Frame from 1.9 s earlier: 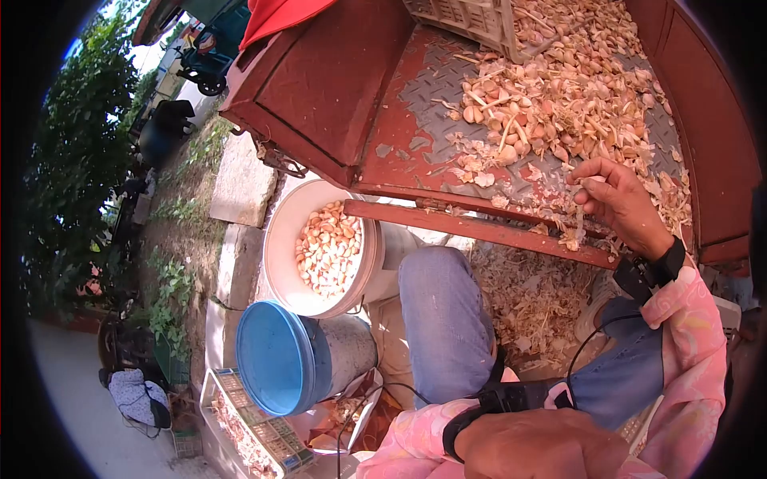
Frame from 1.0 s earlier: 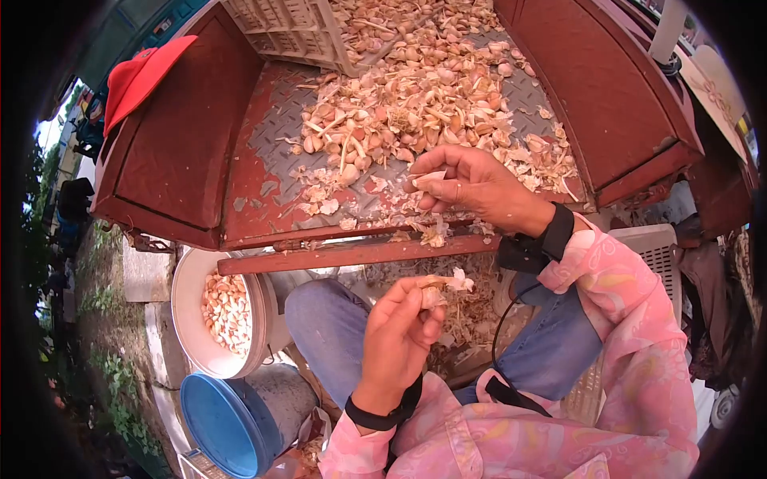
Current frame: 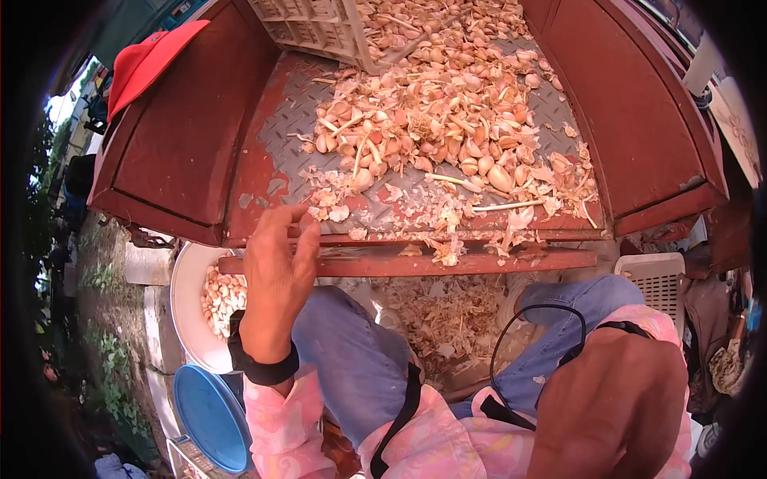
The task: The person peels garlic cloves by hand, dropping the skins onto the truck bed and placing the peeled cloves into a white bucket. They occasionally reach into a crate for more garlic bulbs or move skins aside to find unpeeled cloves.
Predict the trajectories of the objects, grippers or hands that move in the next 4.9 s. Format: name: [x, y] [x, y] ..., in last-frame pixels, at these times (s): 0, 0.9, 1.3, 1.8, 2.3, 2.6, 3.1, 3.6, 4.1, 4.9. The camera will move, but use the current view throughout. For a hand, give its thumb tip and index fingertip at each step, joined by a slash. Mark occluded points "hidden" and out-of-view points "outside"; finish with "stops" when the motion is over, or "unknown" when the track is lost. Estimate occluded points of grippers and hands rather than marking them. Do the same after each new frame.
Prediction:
pointed cream garlic clove: hidden [377, 229] [376, 303] [311, 397] [335, 318] [361, 459] hidden hidden hidden hidden
small brownish garlic clove: hidden hidden hidden hidden hidden hidden hidden hidden [397, 177] [434, 201]
left hand: [312, 228]/[299, 213] [376, 243]/[378, 218] [376, 313]/[369, 292] [304, 403]/[292, 364] [348, 327]/[324, 310] [348, 465]/[338, 440] outside outside outside [369, 178]/[357, 169]
right hand: [626, 475]/outside outside [550, 364]/[511, 342] [215, 262]/[218, 244] [336, 309]/[356, 299] [381, 201]/[386, 197] [412, 196]/[412, 186] [385, 182]/[382, 174] [400, 173]/[393, 167] [447, 180]/[442, 191]

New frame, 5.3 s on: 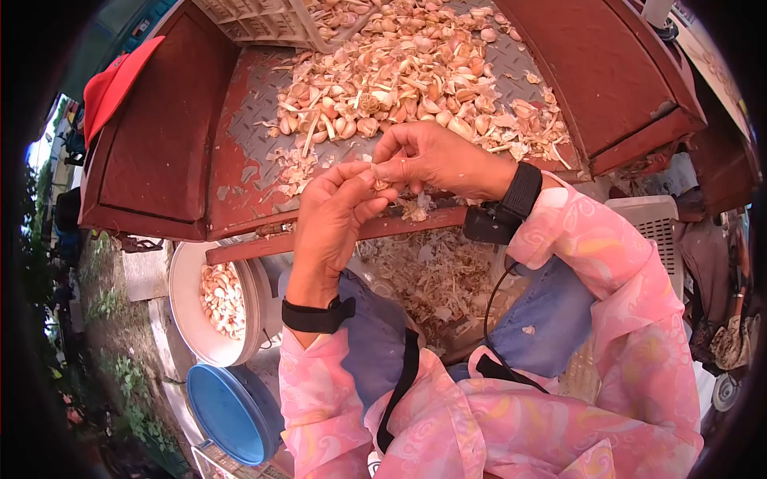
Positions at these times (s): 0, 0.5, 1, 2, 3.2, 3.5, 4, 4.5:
small brownish garlic clove: [381, 183] [384, 192] [314, 225] hidden hidden hidden hidden hidden
plump cream garlic clove: hidden hidden hidden hidden hidden hidden [293, 171] outside
left hand: [365, 172]/[371, 166] [369, 187]/[375, 176] [286, 216]/[304, 212] [347, 120]/[346, 118] [200, 239]/[202, 226] [311, 145]/[309, 134] [284, 179]/[292, 156] outside
right hand: [378, 170]/[381, 167] [388, 209]/[386, 192] [361, 162]/[351, 150] [396, 146]/[392, 143] [303, 142]/[302, 139] [329, 129]/[325, 124] [334, 139]/[332, 131] [208, 290]/[216, 278]

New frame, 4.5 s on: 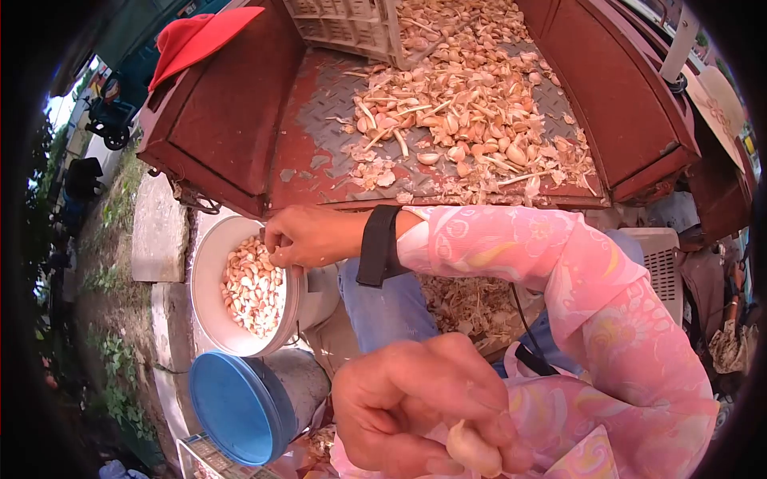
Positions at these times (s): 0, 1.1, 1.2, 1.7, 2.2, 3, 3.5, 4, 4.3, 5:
plump cream garlic clove: [475, 450] hidden hidden [219, 257] hidden hidden hidden hidden hidden hidden
small pale garlic clove: [428, 158] [428, 158] [428, 158] [424, 163] [458, 217] [480, 228] [447, 250] hidden hidden hidden
tapered pink garlic clove: [457, 153] [457, 153] [457, 153] [457, 153] [457, 153] [457, 153] [457, 153] [455, 178] [454, 190] [559, 195]
left hand: [439, 454]/[460, 408] outside outside [236, 273]/[223, 258] [447, 214]/[449, 205] [470, 227]/[472, 222] [425, 250]/[424, 243] [228, 348]/[224, 342] [411, 195]/[418, 187] [476, 206]/[475, 195]
right hand: [281, 257]/[287, 248] [442, 151]/[441, 142] [437, 155]/[439, 145] [427, 167]/[424, 163] [470, 215]/[465, 207] [487, 228]/[489, 217] [485, 236]/[483, 227] [444, 170]/[442, 164] [452, 174]/[440, 168] [485, 202]/[493, 197]

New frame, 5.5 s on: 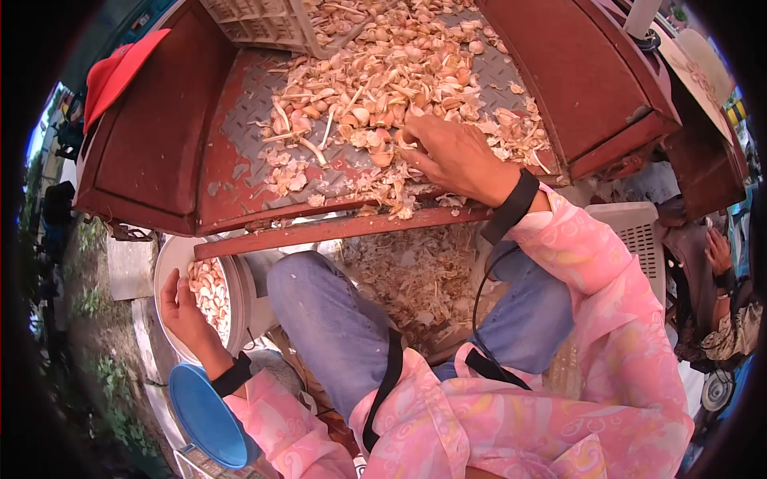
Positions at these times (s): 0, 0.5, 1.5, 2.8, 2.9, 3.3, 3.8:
round tan garlic clove: [382, 157] [376, 170] [363, 201] hidden hidden hidden hidden
plump pinkish garlic clove: hidden hidden hidden [364, 123] [355, 140] [372, 173] [367, 192]
left hand: [185, 278]/[180, 267] [361, 168]/[366, 176] [346, 185]/[372, 186] [217, 238]/[217, 224] [286, 194]/[286, 179] [360, 174]/[364, 172] [343, 187]/[369, 181]
right hand: [410, 160]/[415, 143] [387, 178]/[380, 169] [381, 197]/[363, 184] [369, 124]/[372, 116] [362, 140]/[359, 130] [380, 185]/[363, 162] [373, 185]/[365, 186]

